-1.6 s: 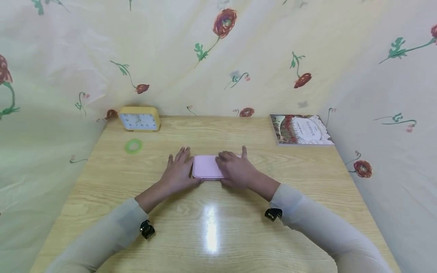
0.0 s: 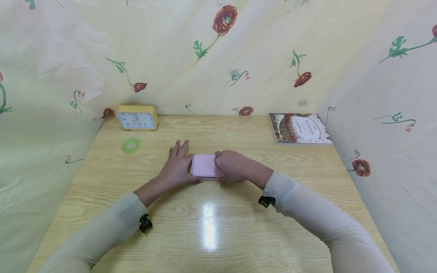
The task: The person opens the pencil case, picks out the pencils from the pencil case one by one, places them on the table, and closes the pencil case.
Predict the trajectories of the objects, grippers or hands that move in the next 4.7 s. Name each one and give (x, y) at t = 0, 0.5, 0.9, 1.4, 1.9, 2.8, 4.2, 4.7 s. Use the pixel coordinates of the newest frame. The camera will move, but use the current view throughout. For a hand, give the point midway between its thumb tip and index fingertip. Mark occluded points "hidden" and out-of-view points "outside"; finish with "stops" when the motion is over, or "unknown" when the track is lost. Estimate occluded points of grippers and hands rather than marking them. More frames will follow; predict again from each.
right hand: (229, 175) (230, 172) (226, 159) (230, 148) (229, 142) (223, 159) (220, 164) (222, 166)

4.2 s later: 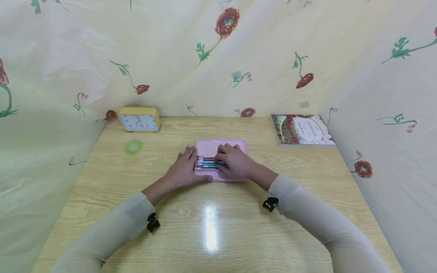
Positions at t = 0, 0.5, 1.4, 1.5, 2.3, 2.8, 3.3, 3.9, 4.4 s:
teal striped pencil: hidden hidden hidden hidden (227, 158) (251, 154) (270, 154) (276, 158) (276, 158)
right hand: (223, 166) (224, 167) (224, 165) (224, 164) (234, 159) (251, 155) (270, 154) (277, 158) (277, 158)

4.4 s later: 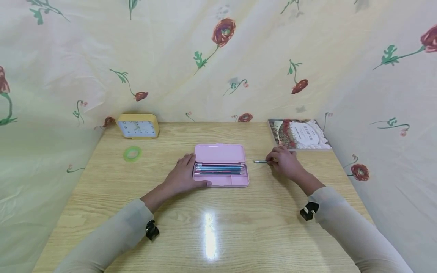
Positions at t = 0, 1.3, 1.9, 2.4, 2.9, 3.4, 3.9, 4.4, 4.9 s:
light blue pencil: hidden hidden hidden hidden hidden hidden (219, 165) (222, 161) (235, 156)
right hand: (275, 162) (234, 164) (229, 166) (228, 167) (227, 167) (227, 167) (227, 164) (231, 161) (243, 157)

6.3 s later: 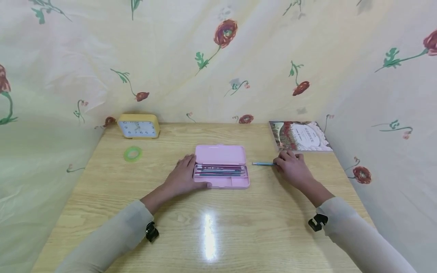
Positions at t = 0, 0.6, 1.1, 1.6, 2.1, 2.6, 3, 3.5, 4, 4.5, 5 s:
right hand: (283, 165) (282, 165) (282, 165) (276, 162) (254, 160) (230, 167) (225, 171) (225, 170) (223, 168) (222, 167) (230, 162)

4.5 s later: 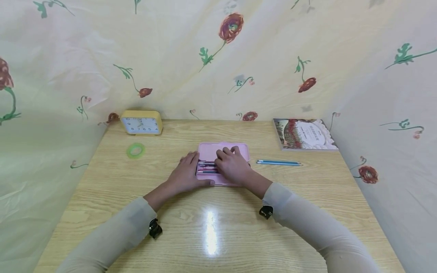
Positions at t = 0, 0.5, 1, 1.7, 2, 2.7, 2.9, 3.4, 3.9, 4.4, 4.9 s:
teal striped pencil: (223, 163) (229, 159) (245, 157) (272, 159) (279, 163) (280, 166) stops
right hand: (226, 165) (234, 161) (248, 158) (276, 160) (282, 163) (283, 166) (283, 166) (283, 165) (267, 164) (247, 167) (245, 165)

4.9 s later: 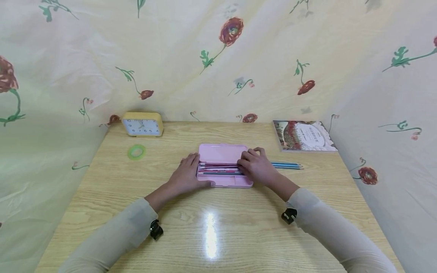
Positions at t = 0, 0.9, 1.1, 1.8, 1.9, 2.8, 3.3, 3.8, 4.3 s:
red striped pencil: hidden hidden hidden (226, 165) (227, 164) (246, 161) (260, 160) (272, 160) (279, 166)
right hand: (245, 167) (229, 168) (224, 169) (226, 166) (228, 165) (246, 162) (260, 160) (273, 161) (281, 167)

